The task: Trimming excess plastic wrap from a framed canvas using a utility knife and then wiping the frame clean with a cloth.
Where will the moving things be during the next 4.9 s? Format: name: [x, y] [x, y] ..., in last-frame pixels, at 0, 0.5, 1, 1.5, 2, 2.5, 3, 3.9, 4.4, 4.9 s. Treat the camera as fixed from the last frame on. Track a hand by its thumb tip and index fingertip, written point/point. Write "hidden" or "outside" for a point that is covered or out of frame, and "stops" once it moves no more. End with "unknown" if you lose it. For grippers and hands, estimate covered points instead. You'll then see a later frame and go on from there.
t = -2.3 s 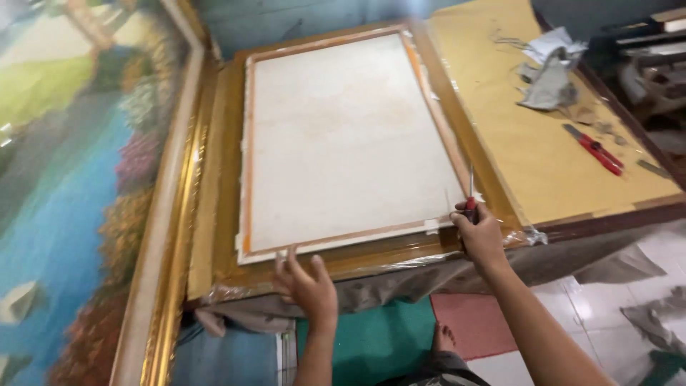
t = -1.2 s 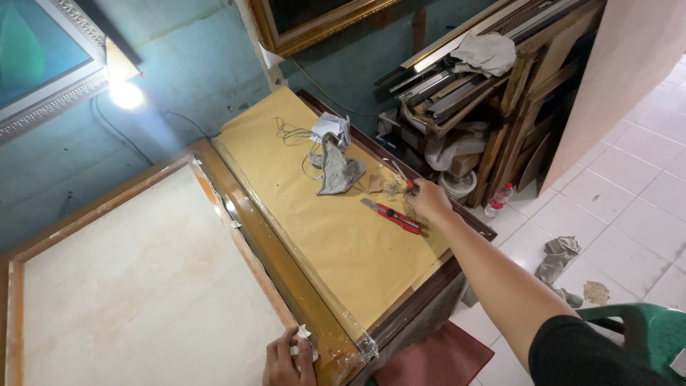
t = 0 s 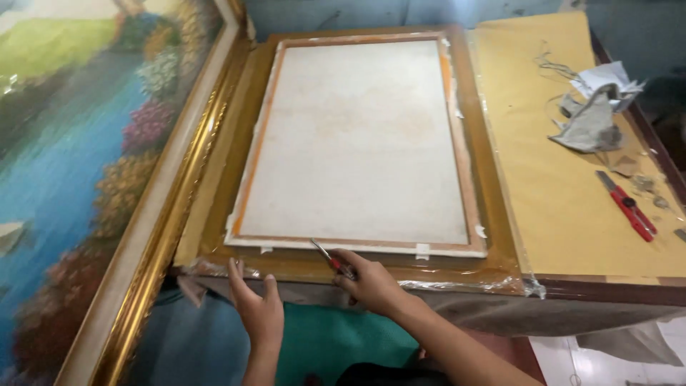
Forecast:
red and grey handled screwdriver: [339, 266] [274, 290] [260, 286] [270, 281] [264, 280] [271, 280] [246, 259] [249, 261] [252, 257] [246, 255]
left hand: [268, 275]/[232, 257] [235, 267]/[186, 256] [234, 267]/[195, 260] [243, 266]/[202, 261] [237, 265]/[184, 249] [234, 268]/[177, 252] [233, 266]/[177, 253] [234, 266]/[182, 255] stops
right hand: [339, 279]/[331, 253] [271, 300]/[268, 281] [260, 295]/[256, 283] [266, 289]/[265, 279] [259, 284]/[265, 284] [260, 285]/[270, 296] [240, 271]/[249, 263] [241, 275]/[252, 268] [244, 275]/[257, 267] [239, 273]/[251, 266]

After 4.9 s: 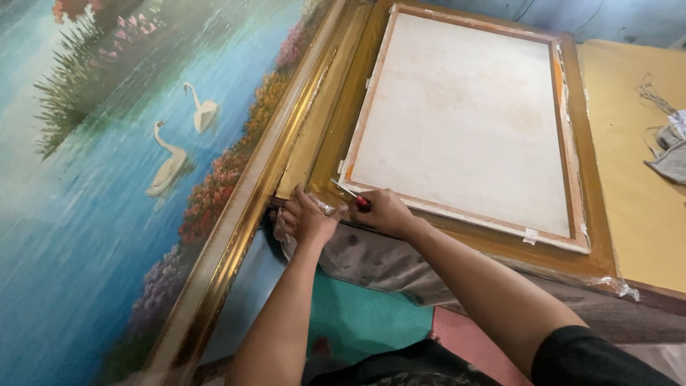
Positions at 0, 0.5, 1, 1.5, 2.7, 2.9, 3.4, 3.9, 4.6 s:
red and grey handled screwdriver: [361, 200] [395, 184] [419, 227] [497, 230] outside outside [599, 219] [394, 227] [367, 223]
left hand: [348, 210]/[299, 188] [348, 210]/[303, 185] [374, 233]/[374, 226] [433, 241]/[431, 246] [600, 228]/[608, 253] [599, 209]/[606, 238] [517, 199]/[525, 208] [317, 210]/[289, 204] [322, 188]/[309, 217]
right hand: [353, 216]/[362, 213] [379, 193]/[382, 191] [407, 236]/[412, 241] [481, 233]/[479, 237] outside outside [595, 224]/[579, 207] [398, 237]/[384, 218] [375, 228]/[361, 220]

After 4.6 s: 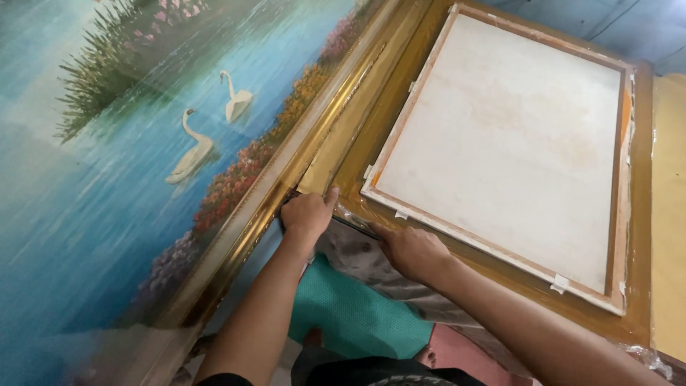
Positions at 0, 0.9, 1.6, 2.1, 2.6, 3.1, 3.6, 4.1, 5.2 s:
red and grey handled screwdriver: [377, 236] [371, 232] [386, 241] [357, 211] stops
right hand: [384, 243]/[372, 232] [389, 248]/[374, 232] [385, 228]/[392, 238] [358, 221]/[357, 215] [353, 220]/[359, 213] stops

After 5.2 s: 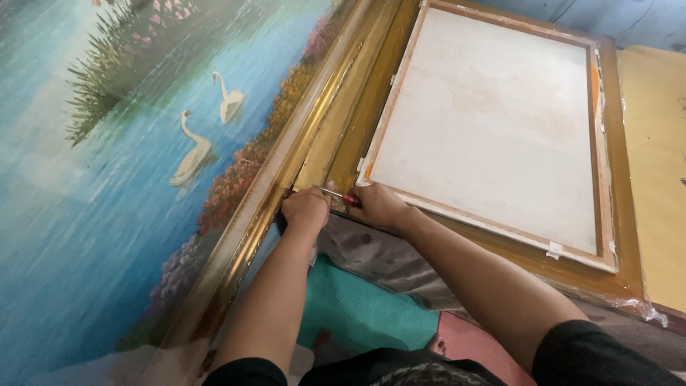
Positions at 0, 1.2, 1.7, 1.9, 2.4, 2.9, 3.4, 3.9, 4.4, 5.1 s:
left hand: [325, 188]/[317, 203] [327, 187]/[318, 202] [319, 194]/[317, 202] [316, 199]/[316, 204] [317, 196]/[318, 204] [317, 197]/[316, 204] [321, 190]/[316, 204] [314, 197]/[316, 204] [315, 199]/[317, 204] [327, 185]/[316, 201]

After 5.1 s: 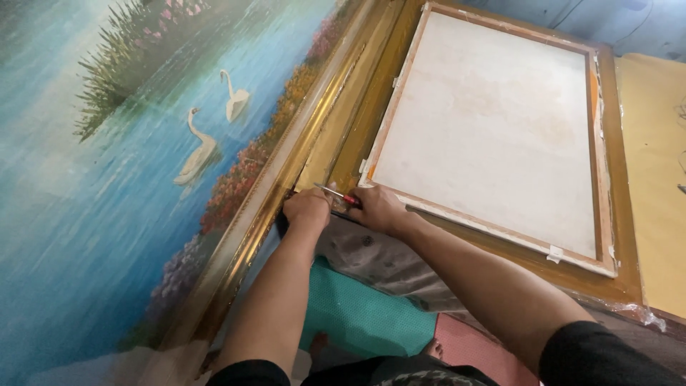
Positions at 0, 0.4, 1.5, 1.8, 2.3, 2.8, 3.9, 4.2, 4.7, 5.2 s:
red and grey handled screwdriver: [352, 199] [355, 200] [377, 189] [367, 208] [415, 213] [540, 254] outside outside [657, 263] [657, 263]
grey wiping cloth: [682, 189] [682, 189] [682, 189] [682, 189] [682, 189] [682, 189] [682, 189] [682, 189] outside [583, 204]
left hand: [330, 187]/[319, 202] [331, 184]/[320, 204] [337, 178]/[322, 207] [337, 191]/[321, 205] [312, 211]/[310, 205] [437, 235]/[446, 265] outside outside [681, 212]/[684, 245] outside/[683, 179]
right hand: [349, 210]/[351, 201] [350, 213]/[353, 201] [367, 199]/[372, 197] [358, 218]/[358, 220] [400, 221]/[402, 219] [537, 254]/[534, 258] outside outside outside outside

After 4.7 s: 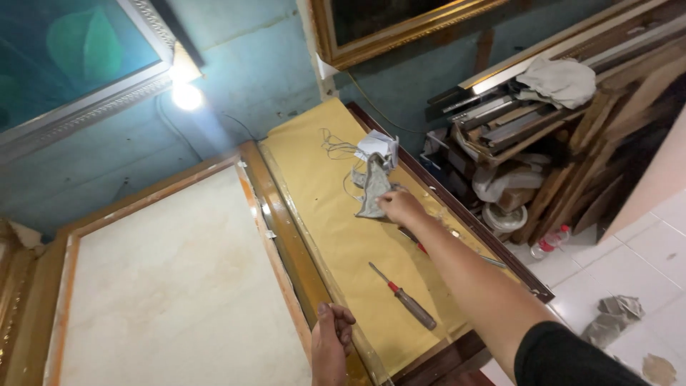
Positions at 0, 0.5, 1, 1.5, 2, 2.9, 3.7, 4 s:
grey wiping cloth: [374, 191] [274, 340] [312, 310] outside outside outside outside outside
left hand: [320, 304]/[351, 322] [259, 333]/[269, 309] [284, 352]/[297, 342] outside outside outside outside outside
right hand: [378, 201]/[379, 201] [286, 318]/[280, 300] [317, 312]/[313, 310] outside outside outside outside outside

